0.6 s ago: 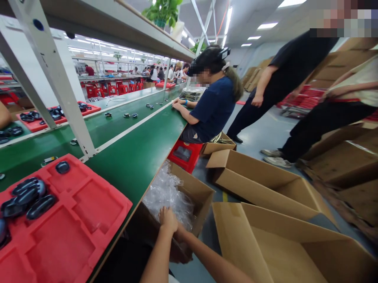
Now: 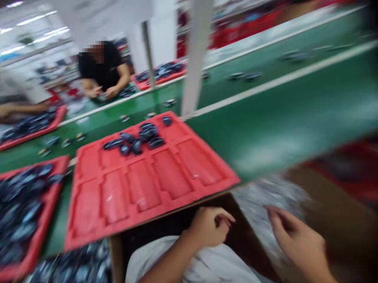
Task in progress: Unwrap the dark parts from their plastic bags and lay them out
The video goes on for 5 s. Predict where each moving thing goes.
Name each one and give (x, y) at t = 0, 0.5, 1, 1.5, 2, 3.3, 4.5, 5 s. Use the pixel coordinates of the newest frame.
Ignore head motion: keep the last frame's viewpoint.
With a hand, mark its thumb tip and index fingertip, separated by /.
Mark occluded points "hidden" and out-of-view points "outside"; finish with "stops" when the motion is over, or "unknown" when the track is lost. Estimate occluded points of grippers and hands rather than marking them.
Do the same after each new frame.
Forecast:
left hand: (222, 223)/(233, 223) outside outside outside outside outside outside outside

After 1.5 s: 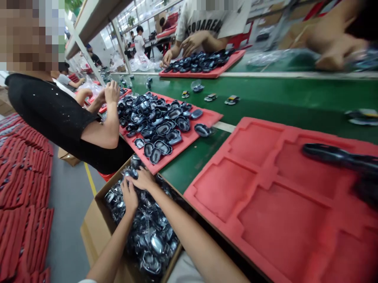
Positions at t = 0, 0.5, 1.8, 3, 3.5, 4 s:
bunch of empty clear plastic bags: hidden hidden (140, 233) (126, 230) (132, 220) (132, 217)
bagged dark plastic part: hidden hidden hidden (158, 203) (164, 218) (151, 219)
left hand: (128, 181)/(127, 175) (133, 194)/(131, 186) (152, 230)/(144, 222) (129, 223)/(131, 221) (134, 213)/(138, 211) (136, 211)/(139, 214)
right hand: (126, 178)/(132, 175) (132, 189)/(138, 188) (152, 227)/(159, 238) (161, 203)/(157, 197) (155, 219)/(161, 213) (155, 219)/(160, 224)

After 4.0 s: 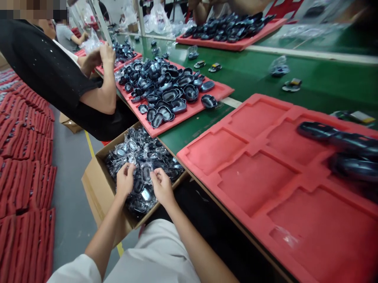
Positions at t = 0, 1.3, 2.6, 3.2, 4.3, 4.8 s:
bunch of empty clear plastic bags: (129, 170) (131, 181) (124, 166) (131, 182) (135, 172) (134, 177)
bagged dark plastic part: hidden hidden hidden (145, 184) (144, 167) (146, 176)
left hand: (133, 165)/(136, 169) (141, 177)/(137, 181) (131, 164)/(127, 166) (140, 178)/(133, 184) (141, 164)/(141, 162) (144, 174)/(142, 173)
right hand: (150, 173)/(153, 178) (152, 173)/(157, 180) (145, 170)/(143, 170) (147, 178)/(152, 184) (154, 165)/(145, 161) (151, 168)/(157, 179)

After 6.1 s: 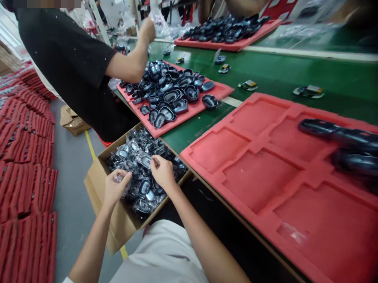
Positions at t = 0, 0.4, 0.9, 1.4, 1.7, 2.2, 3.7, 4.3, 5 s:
bunch of empty clear plastic bags: (121, 180) (133, 172) (126, 181) (138, 179) (139, 183) (139, 181) (145, 195) (132, 180) (140, 177)
bagged dark plastic part: (145, 161) (148, 173) (152, 177) (147, 173) (149, 177) (151, 178) hidden hidden hidden
bagged dark plastic part: hidden hidden hidden hidden hidden hidden (164, 165) (157, 165) (155, 174)
left hand: (133, 173)/(129, 176) (143, 167)/(142, 166) (141, 178)/(140, 175) (149, 175)/(147, 178) (150, 177)/(149, 171) (149, 176)/(150, 174) (149, 182)/(143, 186) (143, 174)/(139, 171) (154, 178)/(151, 172)
right hand: (150, 162)/(147, 162) (148, 174)/(153, 178) (155, 168)/(152, 165) (154, 175)/(163, 188) (154, 170)/(162, 183) (158, 173)/(166, 185) (165, 160)/(160, 156) (163, 167)/(160, 166) (161, 175)/(171, 187)

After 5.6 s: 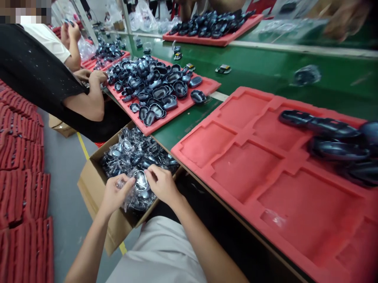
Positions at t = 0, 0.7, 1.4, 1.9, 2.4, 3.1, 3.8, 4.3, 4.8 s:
bunch of empty clear plastic bags: (126, 191) (116, 194) (124, 187) (137, 193) (125, 194) (120, 190) (128, 190) (126, 194) (114, 188)
bagged dark plastic part: hidden hidden hidden hidden hidden (127, 179) (138, 179) hidden hidden
left hand: (135, 179)/(131, 189) (116, 186)/(119, 183) (128, 175)/(125, 184) (142, 182)/(142, 182) (132, 186)/(123, 193) (123, 175)/(118, 185) (136, 179)/(132, 191) (132, 182)/(125, 192) (114, 172)/(117, 176)
right hand: (143, 174)/(148, 181) (128, 165)/(130, 166) (139, 171)/(140, 172) (147, 170)/(156, 182) (147, 165)/(145, 167) (134, 180)/(129, 180) (140, 175)/(141, 180) (141, 163)/(140, 168) (132, 142)/(132, 143)

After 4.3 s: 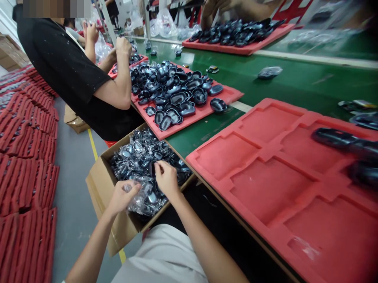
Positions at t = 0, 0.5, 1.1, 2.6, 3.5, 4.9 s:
bunch of empty clear plastic bags: (135, 197) (123, 189) (147, 187) (123, 200) (123, 199) (159, 204)
bagged dark plastic part: hidden (141, 143) (157, 179) hidden hidden hidden
bagged dark plastic part: hidden hidden hidden hidden (153, 186) (169, 190)
left hand: (142, 186)/(134, 194) (125, 173)/(127, 177) (152, 176)/(152, 178) (126, 190)/(126, 188) (129, 186)/(128, 190) (165, 189)/(160, 196)
right hand: (152, 166)/(149, 172) (143, 144)/(143, 146) (162, 167)/(166, 179) (153, 174)/(153, 178) (155, 183)/(157, 195) (173, 179)/(181, 193)

